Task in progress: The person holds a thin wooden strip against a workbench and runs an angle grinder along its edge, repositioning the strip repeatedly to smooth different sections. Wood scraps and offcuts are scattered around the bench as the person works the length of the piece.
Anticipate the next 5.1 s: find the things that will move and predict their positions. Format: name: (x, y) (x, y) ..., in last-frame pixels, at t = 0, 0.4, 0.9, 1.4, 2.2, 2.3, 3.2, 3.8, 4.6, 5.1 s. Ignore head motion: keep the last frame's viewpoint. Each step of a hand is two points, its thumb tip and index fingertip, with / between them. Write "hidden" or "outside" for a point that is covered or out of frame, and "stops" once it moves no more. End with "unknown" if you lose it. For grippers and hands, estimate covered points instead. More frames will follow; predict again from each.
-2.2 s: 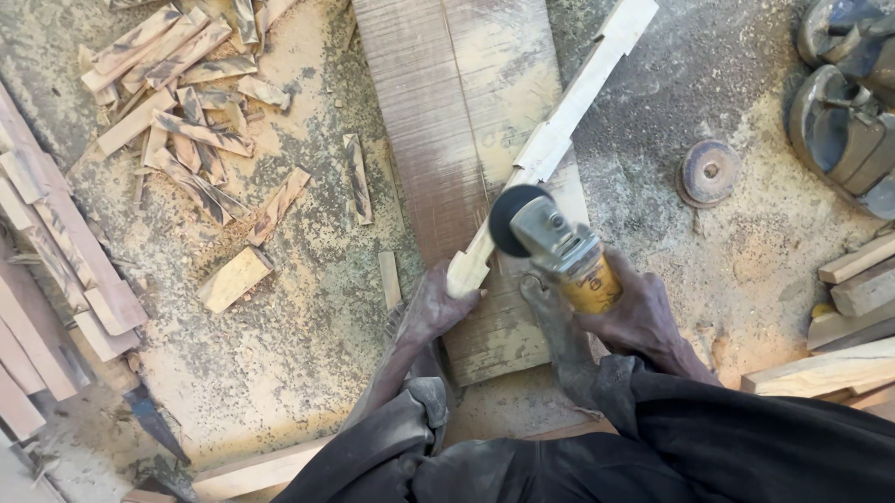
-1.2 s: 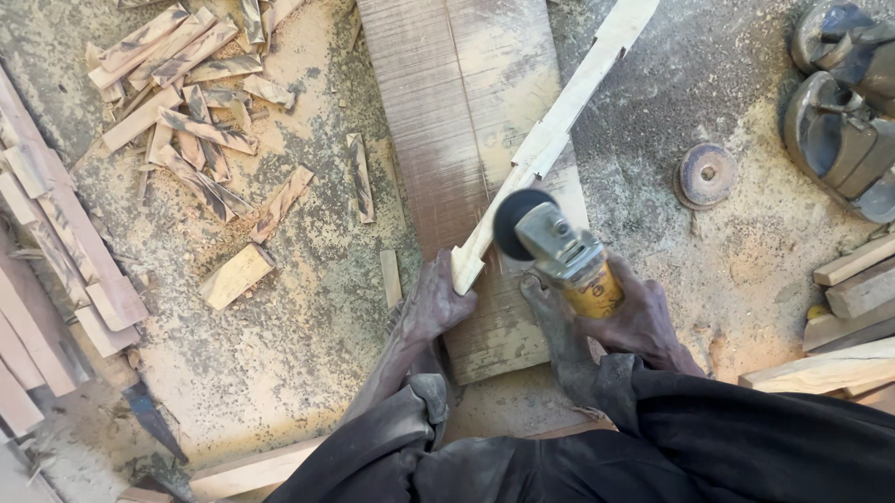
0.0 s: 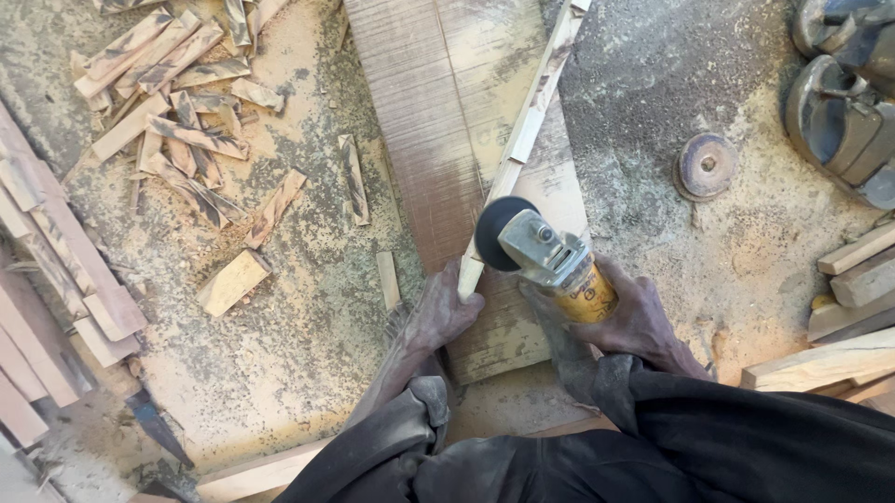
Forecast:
left hand: (473, 297)/(463, 267) (468, 292)/(459, 270) (470, 296)/(463, 275) (479, 314)/(455, 294) (484, 305)/(464, 268) (482, 307)/(462, 271) (469, 300)/(448, 269) (473, 300)/(452, 273) (475, 304)/(464, 279) (479, 307)/(471, 267)

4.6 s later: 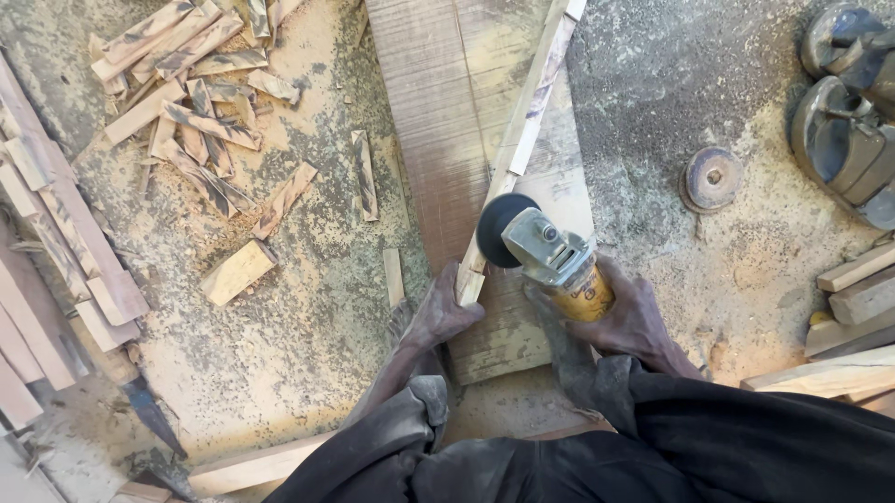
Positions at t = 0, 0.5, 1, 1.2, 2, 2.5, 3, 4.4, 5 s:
yellow angle grinder: (554, 257) (552, 255) (549, 259) (565, 239) (555, 237) (565, 243) (555, 250) (548, 256) (544, 238)
left hand: (477, 307)/(466, 281) (481, 309)/(474, 270) (483, 307)/(479, 265) (483, 306)/(482, 266) (486, 299)/(483, 257) (469, 266)/(455, 241) (464, 283)/(446, 243) (467, 281)/(451, 254) (464, 281)/(459, 264)
right hand: (564, 323)/(585, 251) (563, 321)/(585, 253) (568, 324)/(583, 255) (576, 305)/(598, 236) (565, 296)/(589, 230) (575, 312)/(598, 251) (568, 317)/(590, 247) (561, 319)/(578, 254) (558, 304)/(575, 236)

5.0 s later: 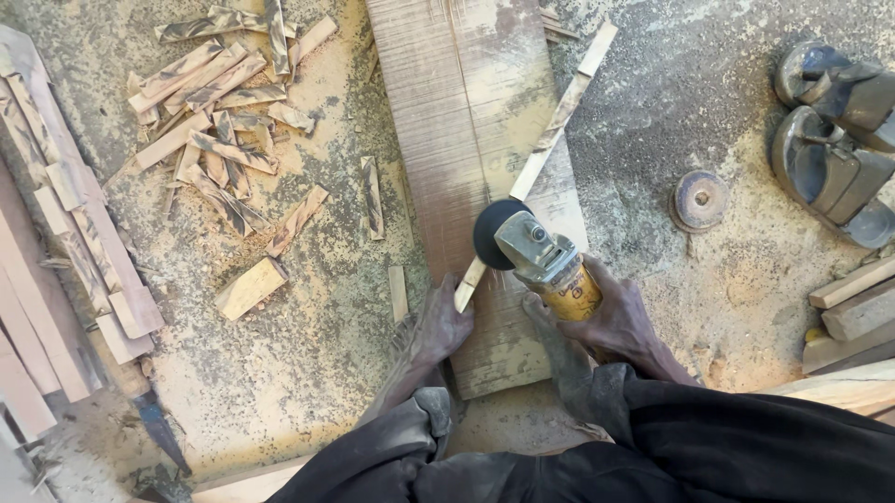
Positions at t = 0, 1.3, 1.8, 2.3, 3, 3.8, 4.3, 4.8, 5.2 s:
notched pale wooden strip: (533, 170) (552, 189) (553, 187) (561, 189) (569, 193) (574, 206) (573, 205) stops
yellow angle grinder: (543, 258) (555, 280) (560, 272) (561, 271) (564, 275) (550, 290) (548, 292) (565, 286) (561, 286)
left hand: (466, 302)/(461, 285) (480, 307)/(447, 281) (473, 305)/(446, 270) (469, 297)/(444, 264) (460, 303)/(449, 275) (456, 304)/(454, 291) (453, 298)/(449, 275) (457, 309)/(454, 287) (457, 309)/(453, 286)
right hand: (558, 322)/(572, 257) (577, 345)/(592, 275) (572, 335)/(592, 266) (578, 339)/(594, 270) (573, 340)/(592, 274) (572, 351)/(585, 282) (572, 353)/(581, 283) (577, 346)/(598, 282) (576, 346)/(596, 279)

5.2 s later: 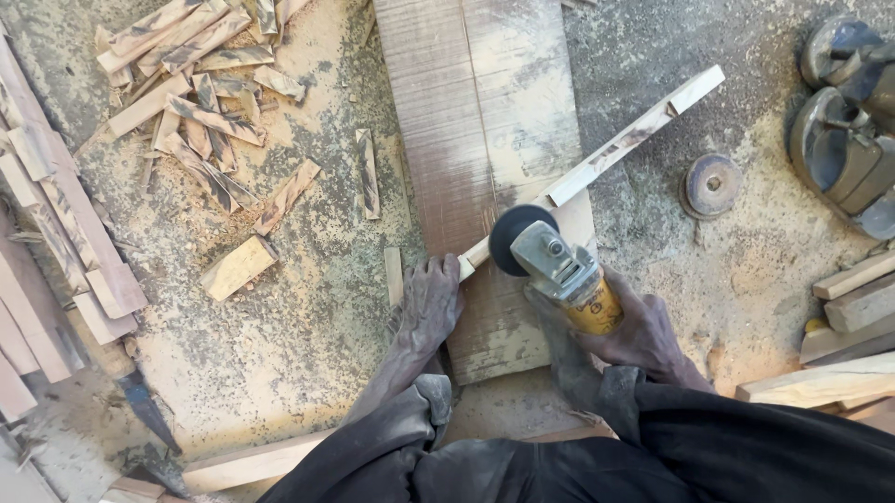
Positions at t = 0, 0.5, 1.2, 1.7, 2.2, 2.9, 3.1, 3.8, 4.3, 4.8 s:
notched pale wooden strip: (578, 177) (574, 180) (573, 174) (566, 169) (554, 166) (551, 163) (550, 159) (547, 154) (540, 152) (538, 150)
yellow angle grinder: (562, 270) (541, 270) (557, 261) (562, 262) (563, 261) (548, 274) (565, 261) (557, 273) (563, 269) (562, 267)
left hand: (453, 290)/(450, 266) (453, 287)/(447, 266) (452, 281)/(447, 264) (464, 280)/(449, 272) (471, 292)/(457, 265) (469, 298)/(453, 265) (467, 290)/(457, 264) (471, 298)/(458, 266) (471, 299)/(467, 273) (470, 296)/(466, 276)
right hand: (575, 331)/(598, 264) (565, 333)/(578, 261) (572, 323)/(592, 251) (576, 327)/(595, 259) (576, 326)/(598, 259) (571, 338)/(585, 268) (574, 326)/(598, 258) (570, 339)/(590, 268) stops

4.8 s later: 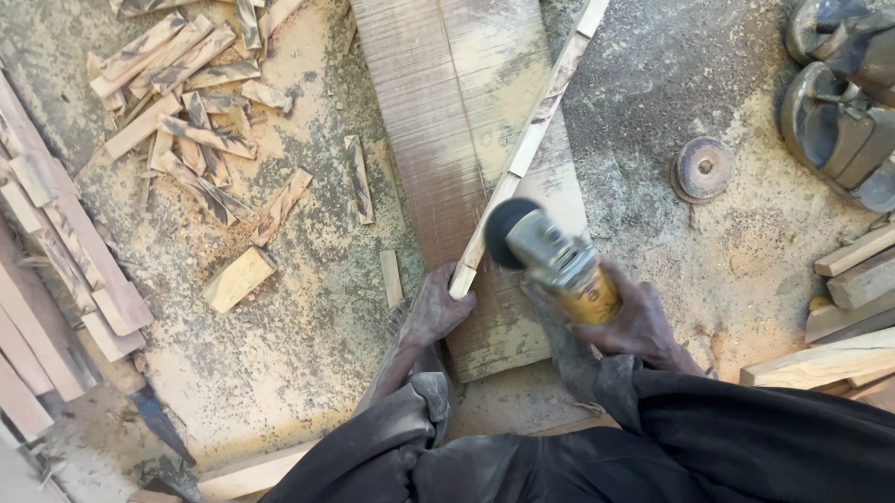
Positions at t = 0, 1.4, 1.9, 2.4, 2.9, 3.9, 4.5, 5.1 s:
notched pale wooden strip: (529, 145) (530, 152) (542, 160) (548, 168) stops
yellow angle grinder: (559, 260) (548, 248) (585, 253) (573, 263) (555, 264) (576, 242) (574, 242) (552, 263)
left hand: (470, 295)/(465, 275) (477, 304)/(466, 275) (456, 298)/(439, 265) (465, 285)/(435, 273) (468, 290)/(443, 276) (458, 298)/(447, 271) (458, 298)/(448, 276) (459, 308)/(446, 278)
right hand: (571, 325)/(591, 260) (565, 314)/(579, 242) (592, 319)/(615, 262) (581, 323)/(602, 264) (575, 325)/(590, 253) (592, 304)/(609, 238) (588, 299)/(603, 248) (571, 324)/(587, 252)

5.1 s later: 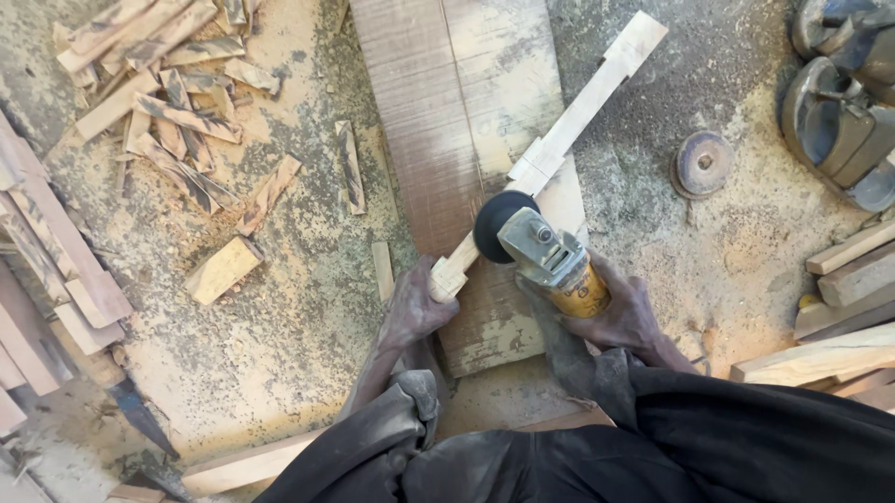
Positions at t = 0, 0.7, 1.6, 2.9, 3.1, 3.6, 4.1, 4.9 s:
notched pale wooden strip: (541, 161) (540, 161) (541, 161) (541, 155) (542, 159) (537, 153) (533, 154) (524, 148)
yellow angle grinder: (547, 256) (548, 255) (554, 275) (565, 257) (564, 267) (560, 267) (556, 268) (563, 254)
left hand: (451, 300)/(439, 269) (452, 296)/(442, 268) (460, 307)/(443, 264) (467, 307)/(458, 276) (459, 303)/(451, 269) (467, 312)/(462, 274) (466, 309)/(463, 273) (462, 300)/(464, 283)
right hand: (564, 317)/(582, 246) (563, 319)/(581, 249) (576, 335)/(589, 266) (578, 318)/(597, 254) (577, 332)/(599, 262) (573, 331)/(591, 262) (572, 332)/(588, 261) (570, 314)/(596, 251)

